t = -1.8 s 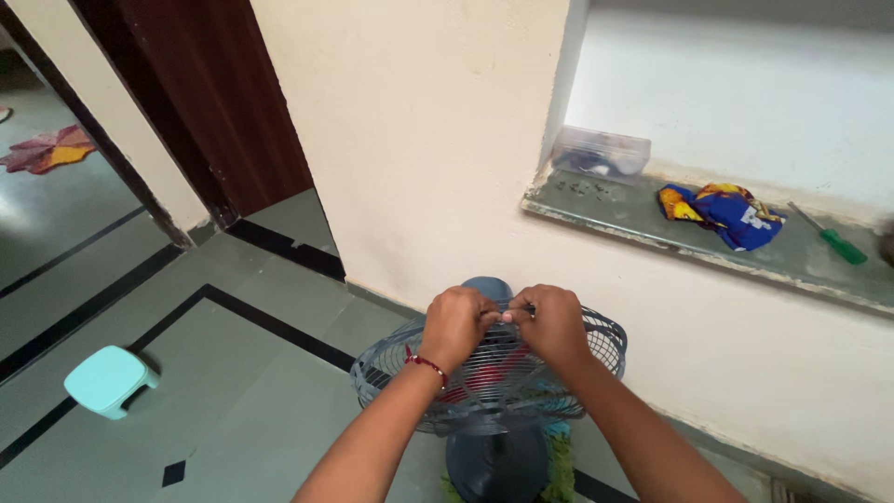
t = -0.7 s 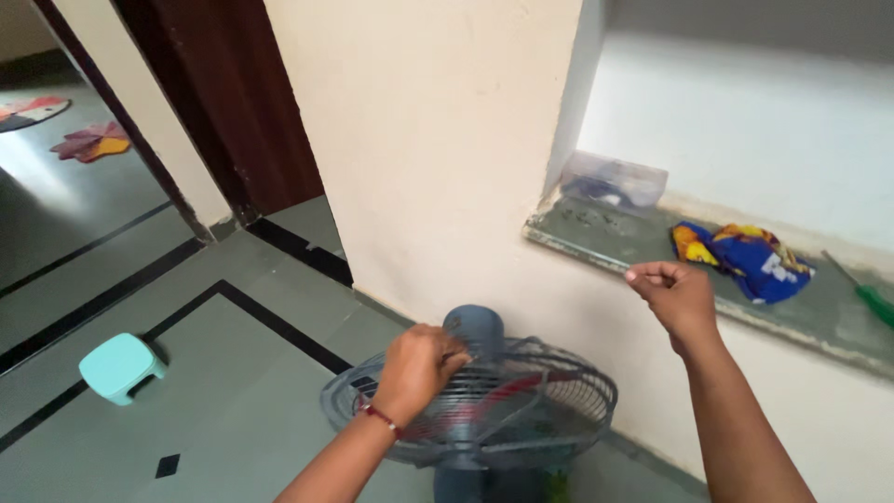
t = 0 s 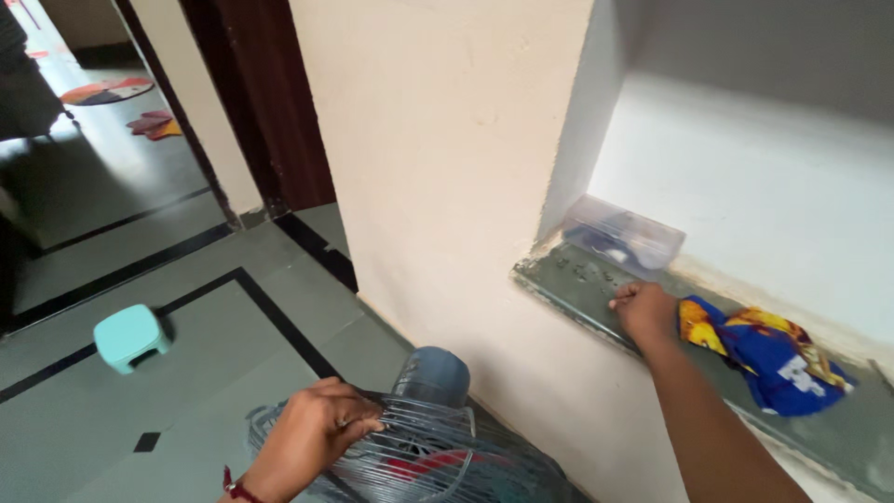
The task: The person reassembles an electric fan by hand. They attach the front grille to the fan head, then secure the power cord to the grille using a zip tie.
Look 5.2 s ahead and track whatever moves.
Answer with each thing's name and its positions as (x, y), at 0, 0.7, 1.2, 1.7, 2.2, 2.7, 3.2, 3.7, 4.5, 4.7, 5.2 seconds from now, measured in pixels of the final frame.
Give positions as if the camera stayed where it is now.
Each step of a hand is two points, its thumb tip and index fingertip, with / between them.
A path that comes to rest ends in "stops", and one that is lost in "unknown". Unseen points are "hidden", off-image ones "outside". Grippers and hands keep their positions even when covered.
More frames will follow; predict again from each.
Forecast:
round wire fan grille: (412, 468) (419, 460) (432, 461) (425, 475) (398, 486) (386, 494) (374, 497) (373, 487) (372, 483) stops
small metal fastener: hidden hidden hidden (541, 348) (418, 410) (399, 432) (396, 432) (395, 428) (418, 424) (414, 426) hidden
right hand: (614, 302)/(620, 298) (608, 291)/(618, 295) (608, 299)/(617, 296) (547, 340)/(547, 336) (427, 413)/(419, 400) (403, 439)/(412, 415) (406, 434)/(408, 420) (404, 431)/(406, 420) (421, 448)/(422, 427) stops

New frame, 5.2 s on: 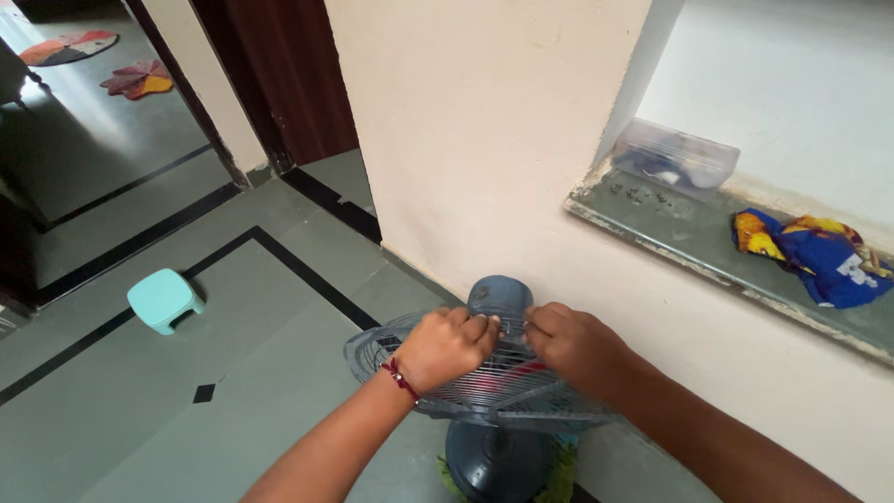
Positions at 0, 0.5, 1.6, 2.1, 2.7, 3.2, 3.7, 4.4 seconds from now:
round wire fan grille: (489, 380) (492, 380) (497, 383) (499, 377) (500, 376) (501, 377) (504, 374) (512, 370)
left hand: (486, 330)/(490, 320) (494, 331)/(488, 321) (511, 332)/(506, 324) (511, 331)/(507, 319) stops
right hand: (534, 344)/(531, 331) (554, 350)/(544, 336) (538, 329)/(537, 312) (521, 305)/(515, 297) (520, 307)/(506, 287) (522, 313)/(507, 284) (517, 311)/(492, 281) (518, 305)/(492, 284)

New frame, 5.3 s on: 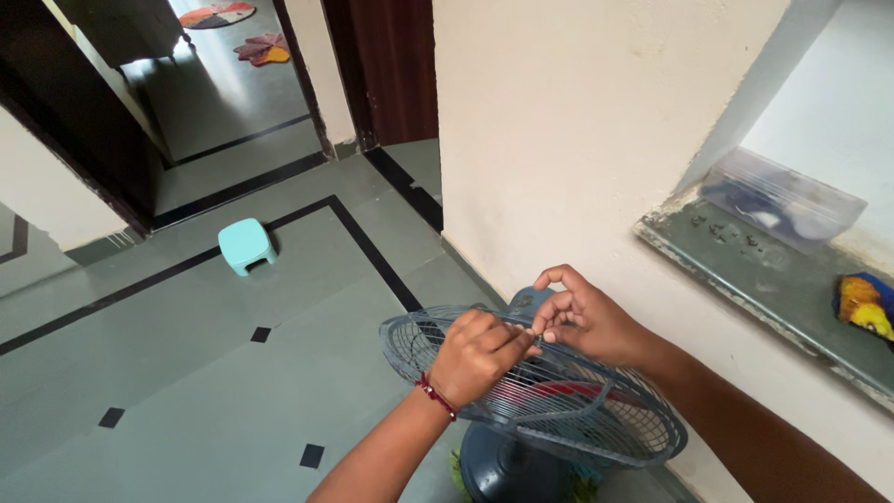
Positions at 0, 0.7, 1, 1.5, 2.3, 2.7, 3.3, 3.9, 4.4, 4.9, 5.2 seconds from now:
right hand: (546, 336)/(535, 293) (541, 336)/(530, 281) (544, 334)/(525, 277) (540, 336)/(525, 276) (541, 337)/(534, 283) (544, 330)/(535, 280) (548, 331)/(539, 287) (540, 334)/(538, 296) (539, 332)/(539, 301) stops

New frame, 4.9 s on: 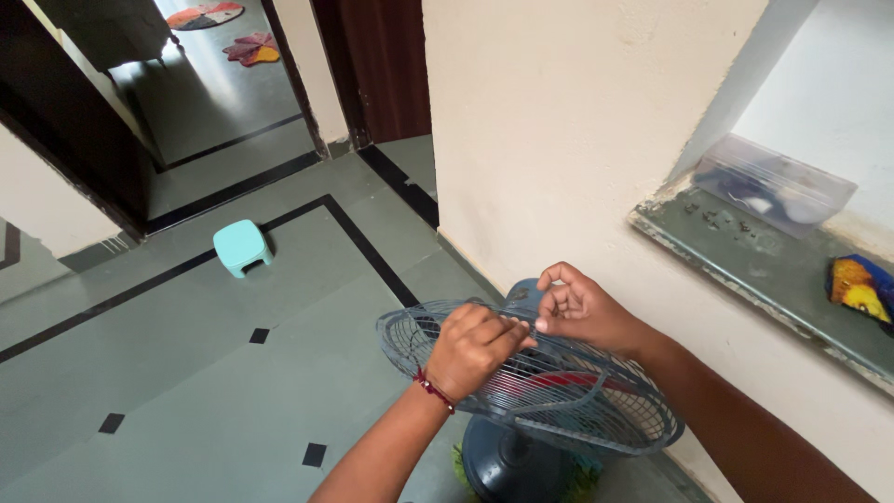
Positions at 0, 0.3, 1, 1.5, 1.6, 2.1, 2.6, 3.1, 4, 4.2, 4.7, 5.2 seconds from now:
left hand: (530, 345)/(525, 328) (530, 345)/(522, 330) (529, 346)/(523, 331) (529, 346)/(519, 335) (528, 346)/(520, 334) (525, 350)/(523, 335) (526, 352)/(523, 331) (495, 372)/(486, 339) (700, 287)/(702, 236) (723, 260)/(724, 214) (687, 256)/(685, 217) (634, 266)/(625, 228)
right hand: (539, 323)/(537, 294) (534, 324)/(537, 296) (536, 326)/(540, 295) (532, 327)/(539, 298) (532, 326)/(539, 295) (611, 358)/(628, 337) (658, 415)/(672, 396) (664, 441)/(677, 426) (788, 323)/(806, 315) (783, 287)/(793, 279) (715, 218)/(708, 217) (682, 219)/(682, 219)

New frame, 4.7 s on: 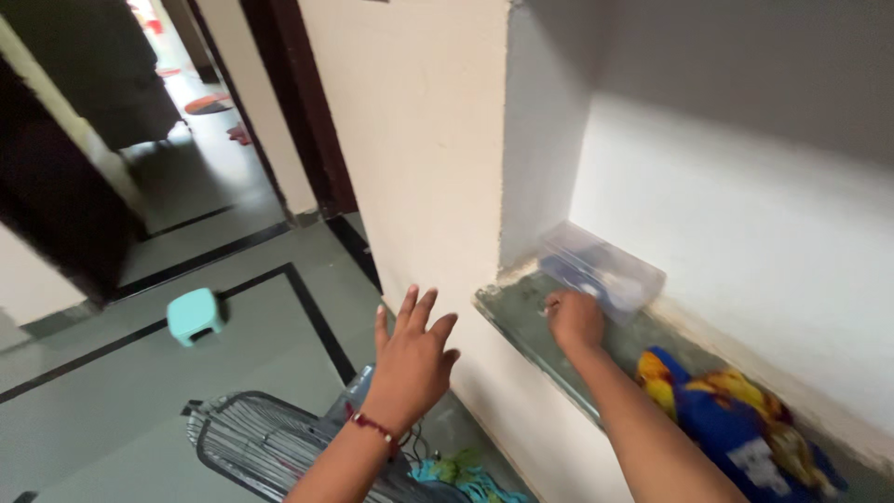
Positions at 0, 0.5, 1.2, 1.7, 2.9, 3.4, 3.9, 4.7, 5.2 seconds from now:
small metal fastener: hidden hidden (464, 362) (422, 384) (341, 398) (365, 399) outside outside outside
small metal fastener: hidden hidden hidden hidden hidden (504, 395) outside outside outside
left hand: (453, 357)/(455, 316) (408, 365)/(405, 325) (460, 364)/(461, 356) (413, 377)/(424, 387) (329, 399)/(344, 401) (361, 399)/(366, 400) outside outside outside
right hand: (552, 305)/(547, 303) (539, 302)/(540, 302) (465, 358)/(477, 329) (472, 354)/(474, 339) (564, 310)/(567, 315) (519, 393)/(516, 395) outside outside outside

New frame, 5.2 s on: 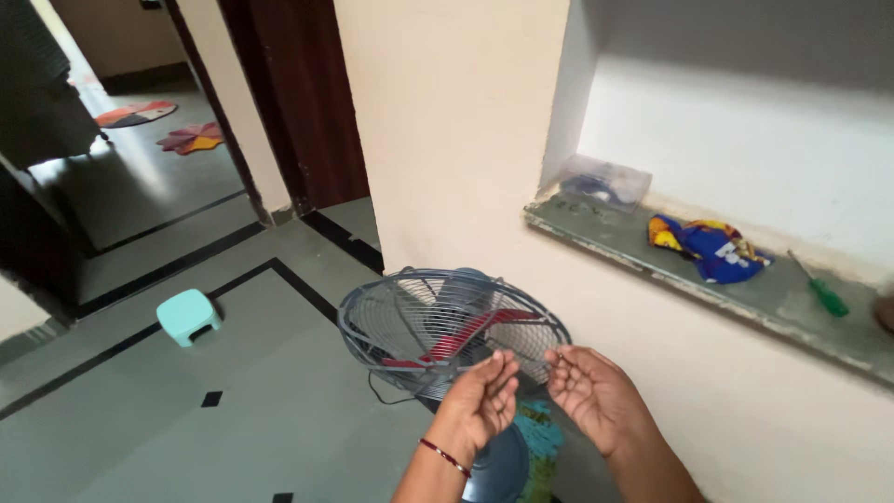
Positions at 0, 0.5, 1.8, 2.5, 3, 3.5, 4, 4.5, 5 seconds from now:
round wire fan grille: (454, 340) (454, 340) (473, 267) (476, 277) (474, 269) (481, 269) (480, 263) (478, 257) (474, 258)
small metal fastener: (555, 351) (514, 380) (525, 393) (501, 381) (485, 371) (478, 363) hidden hidden hidden
left hand: (498, 355)/(506, 357) (415, 408)/(421, 410) (428, 353)/(426, 346) (438, 363)/(437, 355) (441, 355)/(440, 347) (450, 357)/(449, 349) (468, 358)/(464, 344) stops
right hand: (568, 350)/(564, 353) (524, 390)/(518, 385) (533, 396)/(527, 394) (503, 382)/(503, 382) (487, 376)/(486, 370) (479, 363)/(479, 361) (479, 359)/(481, 352) stops

